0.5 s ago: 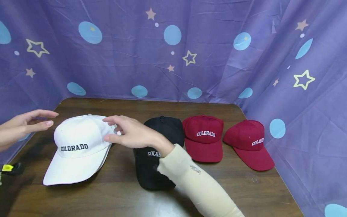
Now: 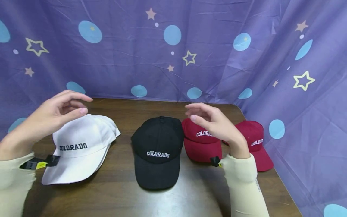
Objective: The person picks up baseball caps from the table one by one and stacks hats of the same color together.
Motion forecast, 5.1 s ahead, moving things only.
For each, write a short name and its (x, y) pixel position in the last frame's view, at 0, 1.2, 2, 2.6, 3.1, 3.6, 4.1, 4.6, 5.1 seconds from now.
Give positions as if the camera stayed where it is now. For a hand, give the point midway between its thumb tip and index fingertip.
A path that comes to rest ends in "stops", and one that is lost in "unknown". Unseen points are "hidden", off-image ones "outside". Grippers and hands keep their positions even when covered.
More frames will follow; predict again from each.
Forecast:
red Colorado cap: (203, 139) (203, 139) (203, 139) (203, 142) (206, 146) (207, 152) (208, 158) (209, 150) (206, 149)
left hand: (85, 106) (201, 138) (195, 140) (195, 119) (197, 122) (198, 132) (199, 135) (202, 130) (197, 127)
right hand: (184, 114) (210, 118) (208, 120) (213, 124) (219, 126) (220, 129) (219, 137) (217, 128) (211, 127)

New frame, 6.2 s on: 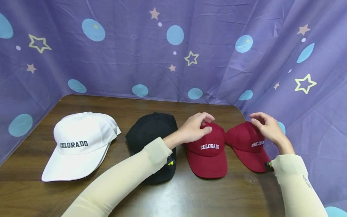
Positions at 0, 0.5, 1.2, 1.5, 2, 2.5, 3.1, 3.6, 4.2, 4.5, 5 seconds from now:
red Colorado cap: (249, 145) (249, 145) (252, 150) (252, 152) (256, 150) (245, 148) (227, 154) (216, 155) (213, 151) (211, 150) (209, 150)
left hand: (208, 124) (219, 138) (216, 140) (214, 139) (214, 135) (217, 124) (216, 132) (211, 130) (202, 124) (200, 123) (198, 126)
right hand: (247, 118) (254, 121) (256, 126) (257, 127) (265, 127) (262, 124) (240, 125) (231, 129) (226, 130) (222, 130) (220, 130)

